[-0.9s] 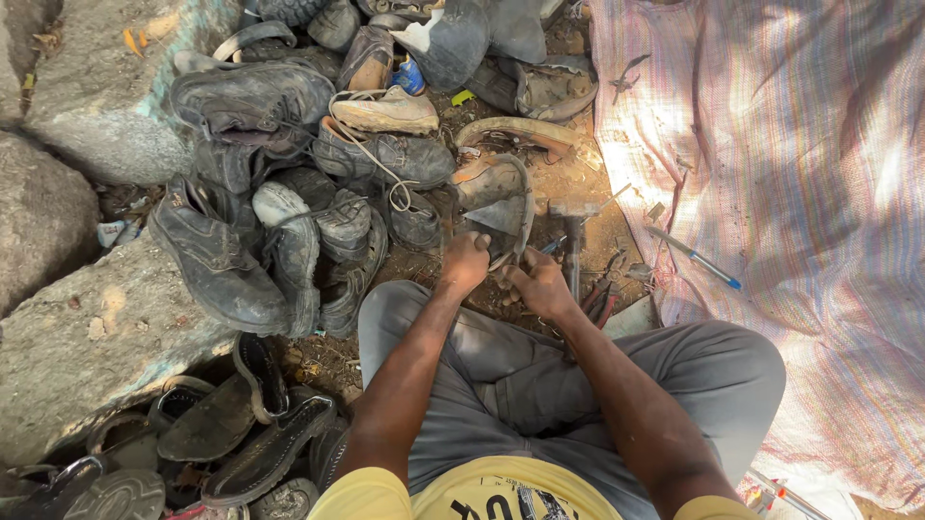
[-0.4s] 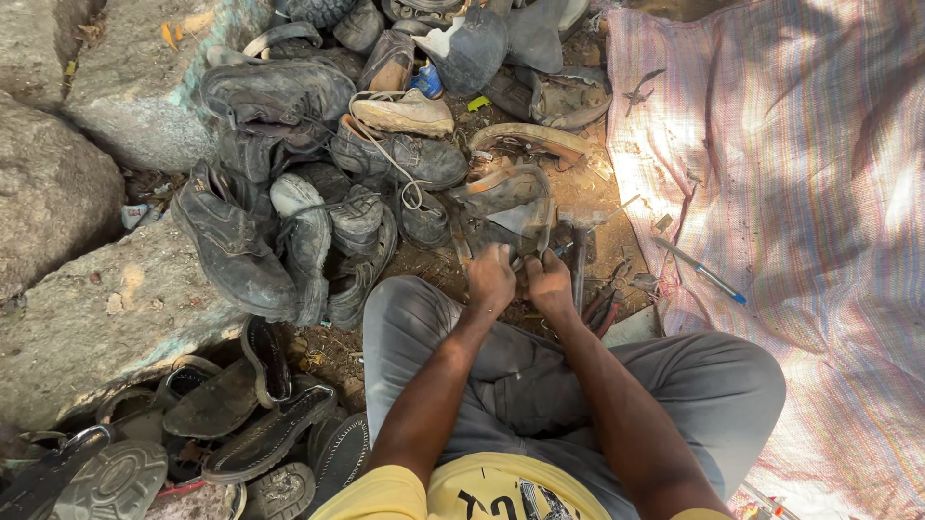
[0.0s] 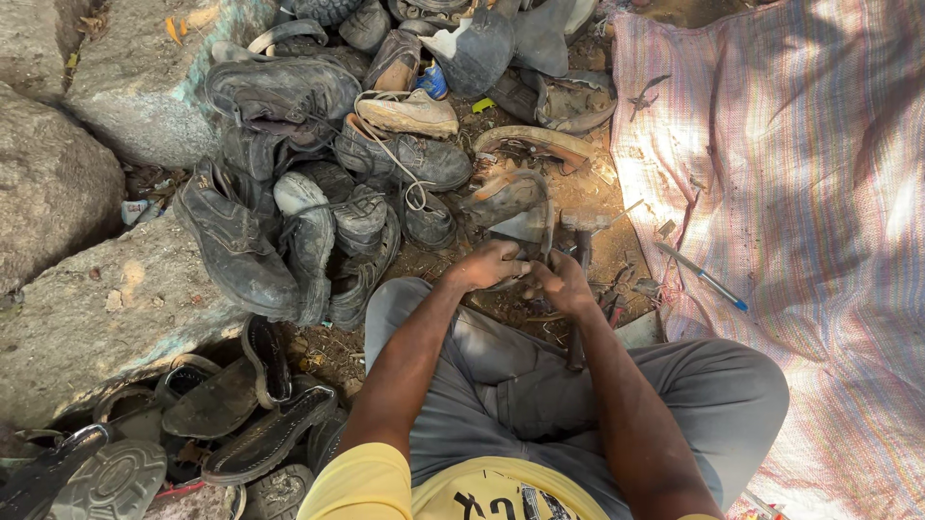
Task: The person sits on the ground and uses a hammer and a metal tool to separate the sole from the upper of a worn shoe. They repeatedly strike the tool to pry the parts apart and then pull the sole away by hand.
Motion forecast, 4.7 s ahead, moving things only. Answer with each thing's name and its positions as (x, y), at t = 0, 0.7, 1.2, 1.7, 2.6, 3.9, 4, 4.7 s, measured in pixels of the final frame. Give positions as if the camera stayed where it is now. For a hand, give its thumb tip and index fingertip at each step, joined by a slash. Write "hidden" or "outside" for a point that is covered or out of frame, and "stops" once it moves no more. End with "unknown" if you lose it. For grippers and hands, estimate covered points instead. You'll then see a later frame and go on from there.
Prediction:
worn brown-grey shoe being torn apart: (512, 221) (513, 225) (521, 218) (514, 223) (519, 269) (522, 246) (525, 249) (517, 254)
left hand: (529, 266)/(511, 268) (459, 209)/(466, 211) (439, 132)/(448, 145) (487, 239)/(471, 228) (503, 243)/(506, 230) (478, 218)/(474, 232) (477, 218)/(472, 233) (493, 220)/(475, 233)
right hand: (534, 264)/(533, 270) (550, 253)/(558, 262) (557, 257)/(565, 263) (529, 269)/(552, 270) (533, 249)/(547, 257) (737, 220)/(732, 237) (752, 224)/(748, 240) (601, 178)/(611, 149)

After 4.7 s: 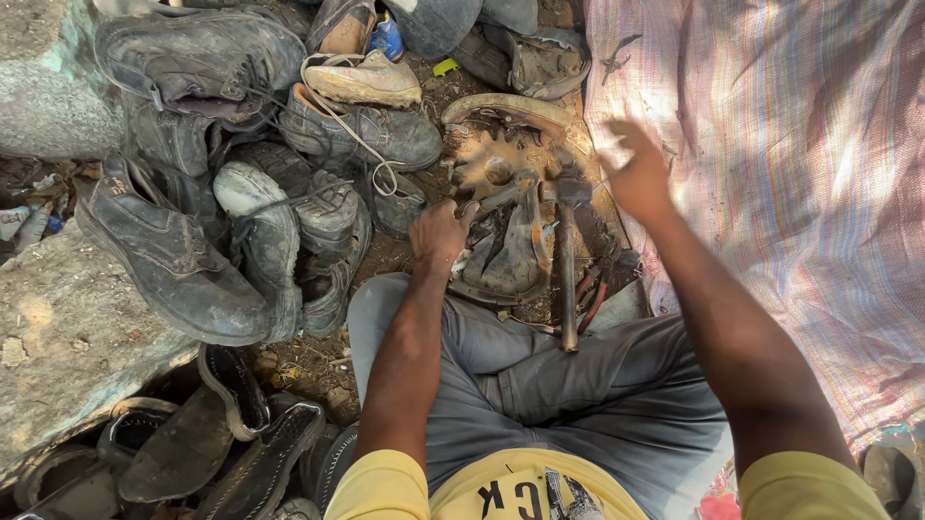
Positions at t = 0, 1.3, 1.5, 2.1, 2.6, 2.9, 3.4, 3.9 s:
worn brown-grey shoe being torn apart: (503, 243) (503, 219) (502, 224) (500, 201) (502, 201) (500, 201) (503, 196) (506, 208)
broad grey-brown leather shoe panel: hidden hidden hidden (555, 192) (505, 211) (510, 200) (576, 271) outside
left hand: (475, 208)/(454, 222) (450, 191)/(454, 206) (448, 188)/(451, 219) (465, 200)/(457, 197) (470, 207)/(468, 223) (463, 194)/(467, 217) (458, 185)/(454, 195) (466, 200)/(453, 196)
right hand: (599, 159)/(608, 127) (493, 248)/(512, 235) (486, 250)/(509, 248) (567, 199)/(565, 210) (492, 234)/(489, 237) (496, 210)/(505, 228) (556, 267)/(553, 250) outside

